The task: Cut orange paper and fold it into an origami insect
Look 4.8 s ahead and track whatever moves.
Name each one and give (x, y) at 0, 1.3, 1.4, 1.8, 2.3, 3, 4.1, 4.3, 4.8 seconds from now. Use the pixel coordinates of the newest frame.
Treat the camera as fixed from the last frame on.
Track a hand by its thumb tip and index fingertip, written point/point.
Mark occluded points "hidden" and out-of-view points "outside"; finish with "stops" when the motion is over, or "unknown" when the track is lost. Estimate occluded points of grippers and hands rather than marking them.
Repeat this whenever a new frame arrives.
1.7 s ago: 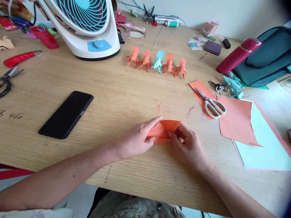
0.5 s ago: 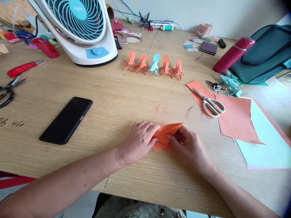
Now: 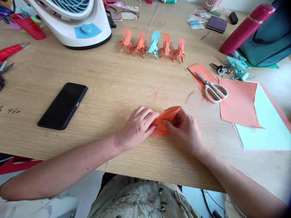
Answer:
partly folded orange origami paper: (163, 121) (164, 122) (163, 122) (163, 123) (163, 125) (157, 130) (152, 131) (152, 131) (156, 132)
left hand: (155, 124)/(159, 119) (156, 126)/(158, 123) (156, 126)/(158, 123) (155, 126)/(158, 124) (156, 127)/(159, 127) (151, 136)/(157, 131) (146, 132)/(147, 131) (145, 129)/(145, 133) (146, 130)/(147, 128)
right hand: (166, 122)/(170, 120) (169, 119)/(169, 118) (169, 119)/(169, 118) (168, 122)/(171, 122) (168, 121)/(168, 119) (167, 129)/(161, 127) (162, 136)/(155, 131) (159, 136)/(154, 130) (159, 134)/(161, 127)

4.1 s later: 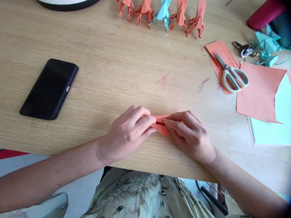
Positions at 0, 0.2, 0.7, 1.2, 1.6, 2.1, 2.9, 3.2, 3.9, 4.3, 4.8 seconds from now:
partly folded orange origami paper: (160, 124) (160, 124) (164, 125) (180, 119) (195, 112) (187, 112) (186, 111) (186, 112) (185, 111) (187, 111) (189, 117)
left hand: (153, 125)/(154, 124) (151, 122)/(152, 125) (153, 121)/(153, 120) (162, 113)/(173, 110) (179, 106)/(182, 103) (170, 113)/(181, 106) (177, 113)/(187, 111) (177, 113)/(188, 108) (173, 112)/(187, 109) (174, 111)/(192, 111) (174, 114)/(196, 114)
right hand: (170, 129)/(163, 124) (168, 129)/(162, 123) (167, 127)/(170, 119) (191, 120)/(182, 114) (224, 125)/(194, 99) (194, 115)/(186, 120) (190, 118)/(185, 108) (190, 117)/(187, 108) (190, 114)/(187, 108) (191, 117)/(189, 110) (189, 120)/(187, 118)

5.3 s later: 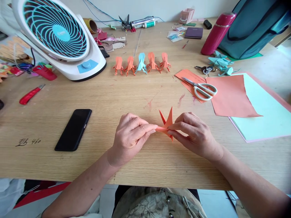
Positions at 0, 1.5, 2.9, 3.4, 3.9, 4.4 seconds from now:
partly folded orange origami paper: (166, 128) (163, 130) (166, 135) (167, 134) (166, 134) (166, 132)
left hand: (152, 130)/(159, 128) (157, 130)/(162, 129) (158, 134)/(156, 137) (159, 135)/(160, 127) (158, 134)/(156, 131) (156, 130)/(150, 131)
right hand: (171, 131)/(169, 132) (165, 133)/(158, 130) (169, 131)/(165, 134) (172, 128)/(169, 131) stops

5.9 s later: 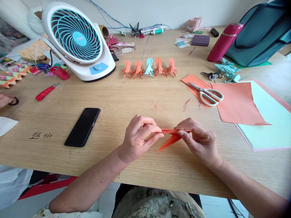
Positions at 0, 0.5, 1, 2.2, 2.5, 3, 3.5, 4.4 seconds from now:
partly folded orange origami paper: (172, 135) (173, 137) (172, 138) (173, 138) (174, 137) (170, 116) (177, 114) (168, 121)
left hand: (161, 133)/(161, 131) (161, 133)/(156, 138) (161, 132)/(165, 135) (164, 133)/(161, 138) (163, 134)/(162, 137) (156, 121)/(155, 125) (174, 130)/(168, 133) (174, 115)/(166, 126)
right hand: (178, 132)/(177, 134) (178, 134)/(175, 136) (177, 134)/(173, 135) (176, 134)/(175, 137) (176, 131)/(176, 133) (197, 112)/(189, 103) (174, 124)/(171, 131) (166, 130)/(171, 138)

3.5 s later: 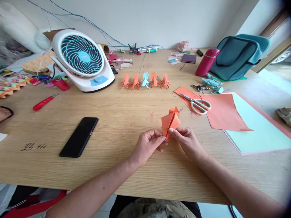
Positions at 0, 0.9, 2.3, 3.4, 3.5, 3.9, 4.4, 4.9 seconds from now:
partly folded orange origami paper: (170, 122) (163, 128) (164, 140) (162, 140) (162, 139) (162, 139) (161, 140) (159, 135)
left hand: (168, 137)/(164, 140) (168, 123)/(162, 133) (169, 138)/(160, 142) (166, 133)/(159, 139) (166, 134)/(159, 139) (166, 133)/(157, 138) (166, 133)/(158, 138) (162, 128)/(154, 136)
right hand: (168, 131)/(166, 138) (162, 137)/(167, 145) (158, 146)/(173, 151) (158, 144)/(170, 152) (158, 145)/(171, 152) (158, 144)/(170, 152) (158, 143)/(169, 151) (157, 146)/(167, 155)

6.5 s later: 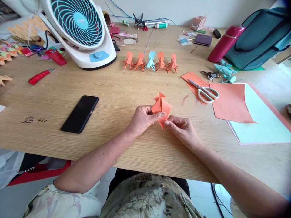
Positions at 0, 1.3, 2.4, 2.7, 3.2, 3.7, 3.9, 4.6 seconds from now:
partly folded orange origami paper: (161, 110) (160, 114) (160, 117) (159, 118) (166, 110) (164, 115) (166, 114) (163, 115)
left hand: (169, 114)/(154, 120) (166, 112)/(161, 115) (166, 109)/(157, 117) (161, 106)/(151, 116) (161, 104)/(155, 116) (161, 107)/(152, 118) (162, 108)/(153, 117) (157, 108)/(149, 118)
right hand: (164, 123)/(167, 131) (160, 128)/(167, 135) (160, 129)/(172, 135) (158, 131)/(172, 136) (164, 123)/(171, 132) (160, 127)/(171, 135) (161, 128)/(173, 134) (160, 129)/(174, 135)

